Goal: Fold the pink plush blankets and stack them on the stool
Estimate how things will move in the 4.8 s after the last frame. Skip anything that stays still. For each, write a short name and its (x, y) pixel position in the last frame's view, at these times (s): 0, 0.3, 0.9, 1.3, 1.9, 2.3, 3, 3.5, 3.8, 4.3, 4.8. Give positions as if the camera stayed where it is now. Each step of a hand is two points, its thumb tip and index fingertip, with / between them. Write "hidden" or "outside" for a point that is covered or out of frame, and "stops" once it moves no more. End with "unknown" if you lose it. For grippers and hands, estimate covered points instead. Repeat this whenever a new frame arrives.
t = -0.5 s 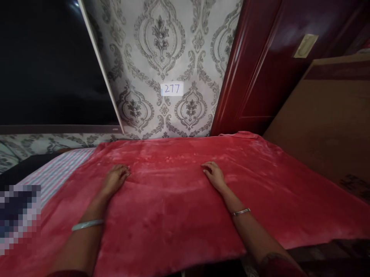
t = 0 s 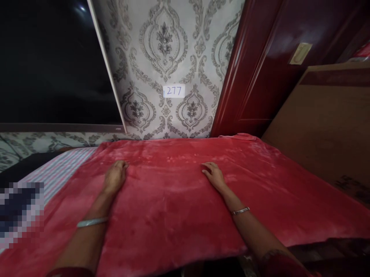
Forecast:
pink plush blanket: (185, 196) (186, 196) (186, 196) (183, 193) (187, 198) (188, 199) (185, 194) (183, 191) (185, 185) (185, 197) (205, 198)
left hand: (127, 166)/(126, 169) (124, 164)/(125, 167) (119, 164)/(121, 165) (127, 168)/(126, 172) (136, 174)/(129, 179) (132, 172)/(127, 177) (132, 171)/(128, 176) (129, 170)/(126, 173) unknown
right hand: (204, 170)/(199, 165) (194, 172)/(191, 162) (193, 169)/(189, 171) (199, 166)/(197, 170) (197, 173)/(198, 174) (196, 175)/(197, 175) (198, 170)/(200, 173) (196, 170)/(197, 172) (196, 168)/(197, 168) (203, 167)/(202, 170) (226, 191)/(225, 190)

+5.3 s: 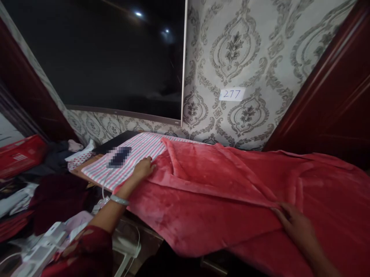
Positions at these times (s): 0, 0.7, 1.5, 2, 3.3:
pink plush blanket: (246, 204) (246, 204) (246, 203) (246, 204) (259, 172)
left hand: (156, 165)/(155, 163) (151, 160)/(152, 159) (150, 166)/(151, 163) (147, 162)/(150, 161) (121, 73)/(114, 60)
right hand: (273, 208)/(272, 207) (272, 208)/(271, 207) (273, 208)/(272, 206) (272, 207)/(271, 206) outside

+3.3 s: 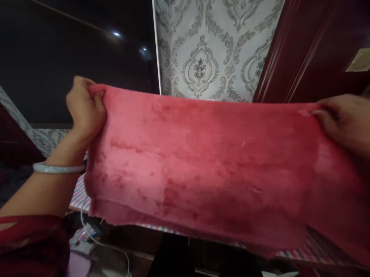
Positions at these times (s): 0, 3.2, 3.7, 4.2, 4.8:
pink plush blanket: (223, 169) (213, 179) (221, 180) (226, 180) (224, 179)
left hand: (100, 96)/(92, 86) (119, 181)/(118, 185) (124, 182)/(117, 186) (122, 184)/(112, 186) (120, 186)/(113, 187)
right hand: (314, 113)/(304, 110) (250, 184)/(244, 175) (243, 197)/(235, 191) (247, 206)/(238, 202) (253, 209)/(243, 203)

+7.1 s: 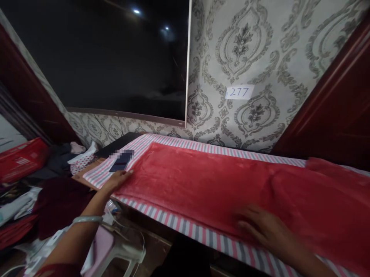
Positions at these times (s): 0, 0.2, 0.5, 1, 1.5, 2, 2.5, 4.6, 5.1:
pink plush blanket: (249, 192) (243, 198) (225, 191) (186, 181) (174, 179) (182, 182) (209, 178) (248, 181) (249, 182)
left hand: (134, 171)/(129, 178) (134, 175)/(130, 178) (130, 179)/(128, 179) (130, 184)/(127, 179) (121, 177)/(120, 177) (121, 176)/(121, 173) (124, 180)/(121, 175) unknown
right hand: (240, 220)/(232, 214) (217, 182)/(212, 181) (183, 159)/(179, 154) (162, 148)/(164, 148) (158, 140)/(158, 141) (161, 141)/(160, 138) (171, 198)/(164, 191) outside outside

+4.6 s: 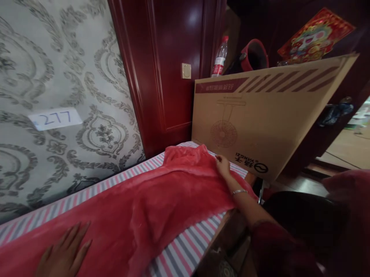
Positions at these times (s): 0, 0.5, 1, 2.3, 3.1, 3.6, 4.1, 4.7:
pink plush blanket: (136, 215) (141, 212) (128, 217) outside outside (96, 274) outside (82, 271)
right hand: (215, 158)/(213, 156) (206, 153)/(208, 154) (212, 115)/(212, 118) (122, 176)/(120, 168) outside/(171, 276) (188, 225)/(192, 228) (192, 235)/(197, 243) (195, 222)/(203, 228)

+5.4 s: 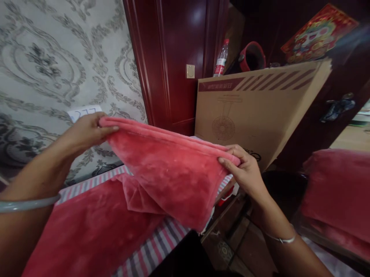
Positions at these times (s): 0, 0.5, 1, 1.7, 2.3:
pink plush blanket: (139, 196) (151, 188) (157, 192) (166, 188) (167, 175)
left hand: (121, 129)/(111, 128) (135, 115)/(127, 119) (156, 119)/(153, 122) (164, 143)/(171, 131) (158, 109)/(161, 103)
right hand: (218, 158)/(221, 162) (223, 154)/(225, 158) (237, 155)/(238, 148) (241, 152)/(242, 148) (245, 137)/(247, 133)

